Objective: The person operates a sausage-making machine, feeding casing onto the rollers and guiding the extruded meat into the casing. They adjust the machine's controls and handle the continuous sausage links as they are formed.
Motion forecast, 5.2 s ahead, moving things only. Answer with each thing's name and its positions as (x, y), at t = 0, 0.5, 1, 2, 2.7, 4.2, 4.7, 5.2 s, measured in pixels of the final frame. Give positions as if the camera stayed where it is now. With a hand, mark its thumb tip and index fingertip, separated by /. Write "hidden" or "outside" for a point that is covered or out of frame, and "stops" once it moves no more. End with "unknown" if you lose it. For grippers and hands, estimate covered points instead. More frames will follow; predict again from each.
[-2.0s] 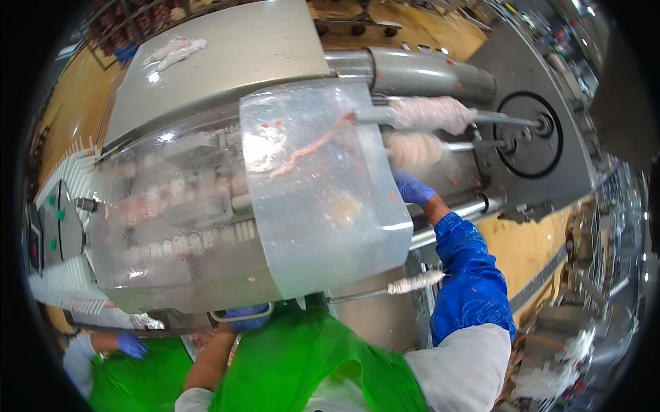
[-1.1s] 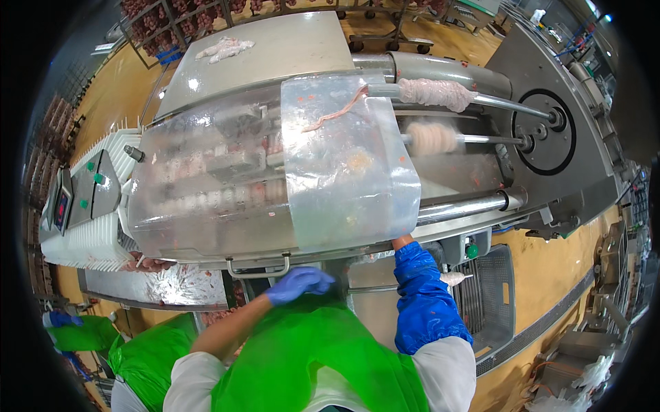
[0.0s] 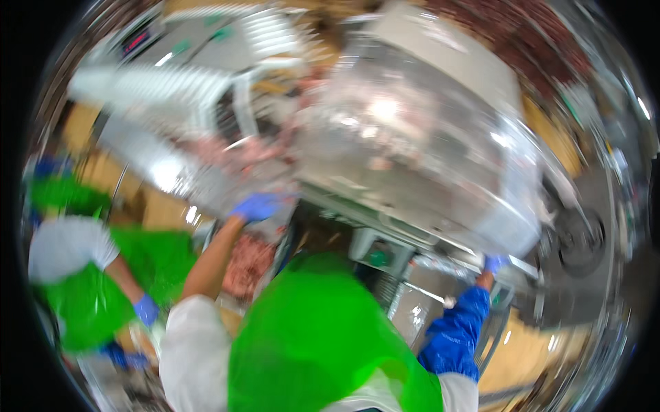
left hand: (278, 206)/(279, 214) (364, 248)/(364, 242) stops
right hand: (484, 248)/(491, 244) (488, 204)/(487, 199) (496, 195)/(493, 192) (510, 203)/(511, 196) (480, 214)/(484, 209) (484, 215)/(486, 216) (489, 215)/(488, 211) (490, 215)/(488, 211)

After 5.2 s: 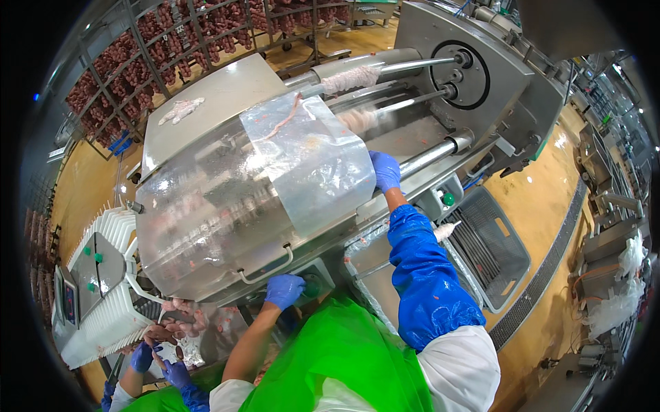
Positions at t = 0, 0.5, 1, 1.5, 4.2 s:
right hand: (368, 160)/(366, 159) (369, 161)/(368, 161) (366, 163)/(366, 160) (368, 164)/(371, 161) (384, 163)/(388, 159)

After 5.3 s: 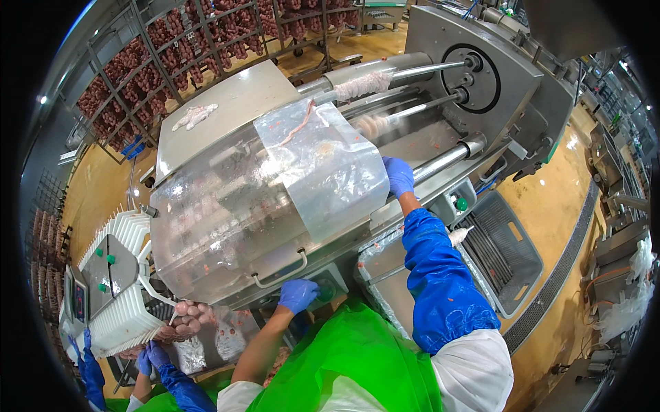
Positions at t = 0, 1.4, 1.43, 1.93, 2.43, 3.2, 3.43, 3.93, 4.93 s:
right hand: (382, 166)/(380, 166) (379, 166)/(381, 166) (379, 166)/(381, 166) (379, 166)/(381, 166) (380, 165)/(381, 166) (380, 165)/(381, 165) (380, 165)/(381, 165) (391, 139)/(386, 130) (450, 214)/(469, 207)

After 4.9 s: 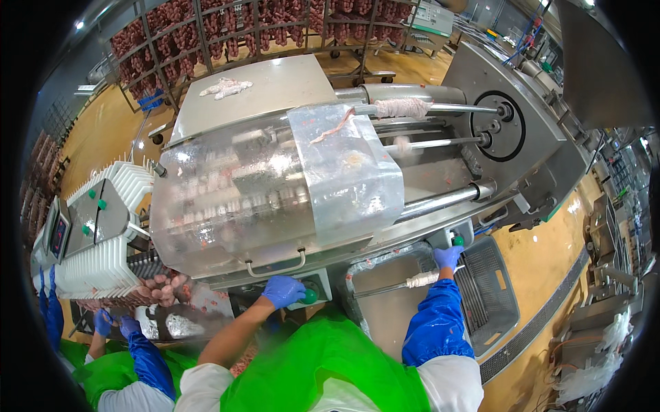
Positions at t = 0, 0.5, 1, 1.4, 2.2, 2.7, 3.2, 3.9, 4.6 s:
pink scrap of meat and casing: hidden hidden hidden hidden (368, 113) (368, 113) (368, 113) (368, 113) (335, 118)
left hand: (301, 299)/(298, 295) (299, 302)/(295, 298) (301, 301)/(297, 298) (301, 302)/(297, 299) (300, 303)/(294, 302) (297, 303)/(293, 300) (297, 302)/(293, 299) (304, 300)/(299, 296) (326, 140)/(325, 132)
right hand: (437, 246)/(457, 242) (435, 244)/(449, 240) (438, 243)/(459, 237) (437, 243)/(459, 237) (432, 246)/(452, 239) (433, 246)/(458, 239) (432, 246)/(457, 239) (421, 203)/(434, 194) (377, 211)/(379, 204)

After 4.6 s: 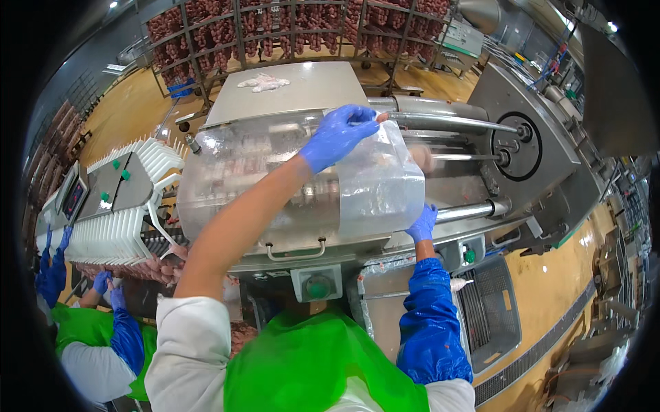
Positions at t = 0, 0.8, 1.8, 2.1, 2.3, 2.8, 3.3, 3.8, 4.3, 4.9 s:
metal casing rod: (405, 294) (405, 294) (405, 294) (405, 294) (405, 294) (405, 294) (416, 288) (447, 239) (436, 221) (423, 240)
white bunched sausage casing: (457, 284) (457, 284) (457, 284) (457, 284) (457, 284) (457, 284) (443, 283) (477, 219) (450, 210) (405, 246)
left hand: (372, 135)/(370, 129) (409, 127)/(411, 132) (288, 290)/(288, 288) (320, 289)/(325, 281) (314, 289)/(317, 284) (313, 286)/(313, 282) (341, 291)/(340, 285) (398, 280)/(394, 263) (374, 275)/(370, 260) (360, 277)/(356, 262)
right hand: (405, 217)/(408, 210) (415, 213)/(424, 194) (414, 217)/(421, 206) (404, 212)/(406, 211) (403, 206)/(402, 210) (413, 213)/(417, 204) (441, 277)/(434, 277) (427, 240)/(423, 238) (429, 215)/(421, 207) (494, 197)/(480, 182)

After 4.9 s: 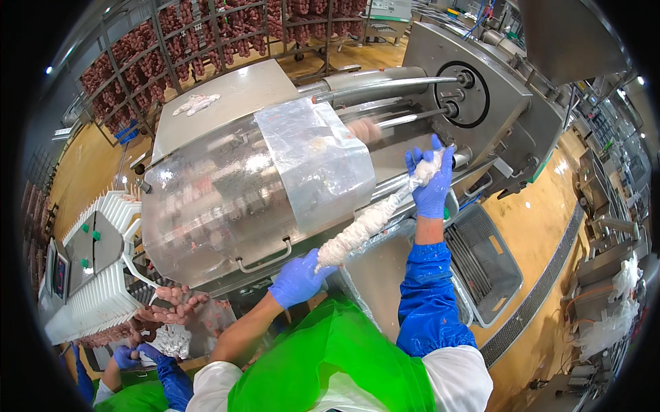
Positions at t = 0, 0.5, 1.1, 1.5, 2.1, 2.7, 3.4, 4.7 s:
metal casing rod: (379, 213) (337, 205) (228, 176) (192, 165) (199, 172) (173, 174) (165, 180) (465, 214)
white bunched sausage casing: (366, 225) (314, 216) (276, 159) (231, 145) (250, 151) (268, 144) (284, 117) (393, 78)
left hand: (331, 268)/(323, 254) (267, 251)/(256, 236) (203, 205)/(182, 201) (187, 186)/(169, 192) (186, 190)/(169, 190) (192, 183)/(172, 188) (192, 182)/(174, 186) (251, 129)/(254, 119)
right hand: (442, 150)/(423, 140) (431, 165)/(449, 144) (319, 143)/(316, 128) (264, 138)/(246, 123) (347, 105)/(349, 99) (366, 100)/(370, 94) (311, 119)/(305, 102) (461, 209)/(450, 210)

